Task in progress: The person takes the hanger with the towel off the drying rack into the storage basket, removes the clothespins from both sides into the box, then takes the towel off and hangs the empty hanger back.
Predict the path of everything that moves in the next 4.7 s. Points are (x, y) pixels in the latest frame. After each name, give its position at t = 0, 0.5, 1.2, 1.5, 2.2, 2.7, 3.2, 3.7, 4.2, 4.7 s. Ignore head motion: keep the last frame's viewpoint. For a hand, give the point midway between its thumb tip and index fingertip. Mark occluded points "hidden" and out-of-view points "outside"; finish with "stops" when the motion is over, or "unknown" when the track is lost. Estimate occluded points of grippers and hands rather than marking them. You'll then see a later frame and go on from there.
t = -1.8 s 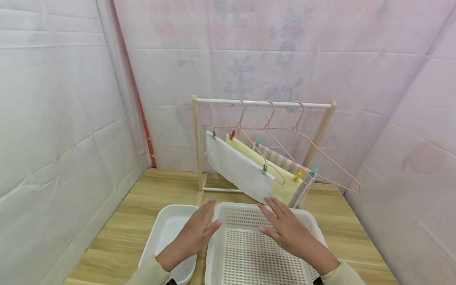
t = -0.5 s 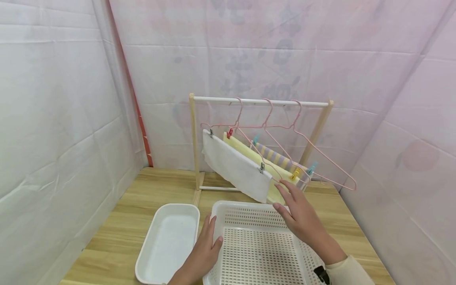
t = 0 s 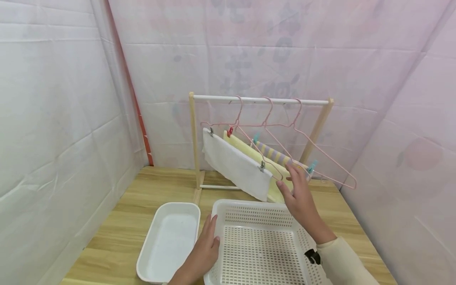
pink wire hanger: (237, 125) (237, 125) (237, 125) (237, 125) (237, 125) (237, 125) (241, 124) (245, 120) (246, 118) (253, 125)
white towel: (237, 165) (237, 165) (236, 164) (236, 164) (235, 166) (235, 168) (237, 167) (239, 165) (241, 164) (247, 172)
gray clothespin: (262, 165) (262, 165) (261, 166) (261, 167) (262, 167) (263, 167) (267, 167) (271, 165) (273, 165) (281, 175)
right hand: (291, 173) (283, 163) (273, 164) (273, 164) (275, 164) (276, 163) (282, 162) (286, 160) (290, 160) (299, 172)

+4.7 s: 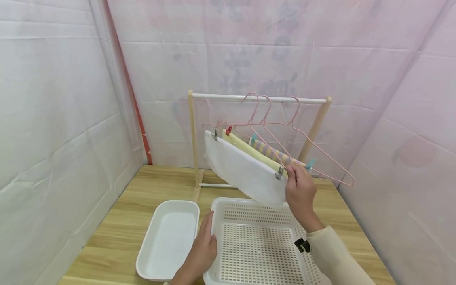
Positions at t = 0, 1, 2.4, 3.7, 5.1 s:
pink wire hanger: (251, 123) (269, 134) (276, 165) (275, 186) (271, 194)
white towel: (245, 170) (261, 188) (269, 212) (276, 240) (276, 247)
gray clothespin: (215, 135) (226, 148) (229, 174) (229, 199) (225, 213)
gray clothespin: (279, 173) (304, 192) (320, 220) (325, 241) (324, 244)
right hand: (297, 169) (324, 188) (341, 218) (347, 240) (343, 240)

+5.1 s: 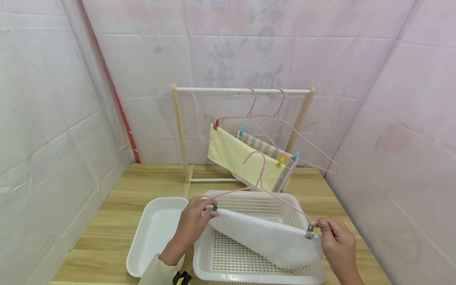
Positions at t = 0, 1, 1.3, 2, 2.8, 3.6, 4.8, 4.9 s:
gray clothespin: (214, 207) (211, 213) (211, 213) (200, 212) (170, 212) (163, 227) hidden hidden
left hand: (224, 212) (223, 221) (222, 220) (211, 216) (179, 216) (172, 230) (175, 245) (175, 245)

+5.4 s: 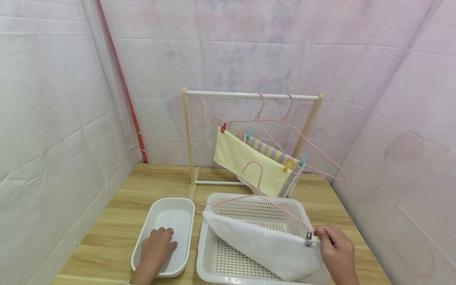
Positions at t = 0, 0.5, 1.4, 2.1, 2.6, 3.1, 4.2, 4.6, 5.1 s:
white towel: (264, 245) (263, 246) (264, 246) (264, 246) (265, 247) (266, 247) (273, 254) (276, 259) (278, 265)
left hand: (179, 244) (180, 233) (204, 216) (232, 212) (252, 216) (266, 220) (294, 228) (302, 229) (311, 238)

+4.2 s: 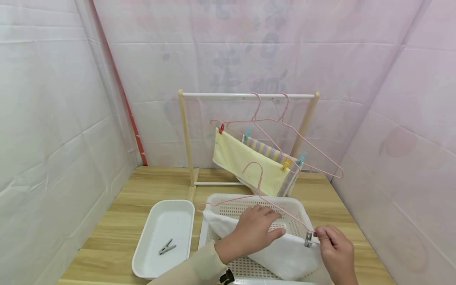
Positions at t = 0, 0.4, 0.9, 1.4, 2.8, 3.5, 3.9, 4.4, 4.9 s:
white towel: (273, 253) (276, 258) (278, 265) (240, 234) stops
left hand: (293, 227) (301, 228) (310, 237) (315, 241) (322, 249) (321, 247) stops

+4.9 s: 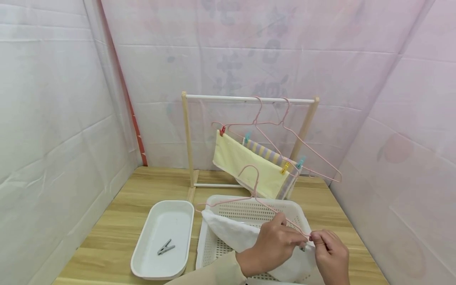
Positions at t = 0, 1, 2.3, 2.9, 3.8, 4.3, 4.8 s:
white towel: (239, 236) (278, 261) (266, 249) (261, 246) (261, 243) stops
gray clothespin: (303, 246) (291, 230) (258, 216) (221, 209) (173, 220) (171, 233) (175, 242)
left hand: (318, 247) (305, 235) (268, 223) (229, 213) (179, 222) (175, 231) (177, 238)

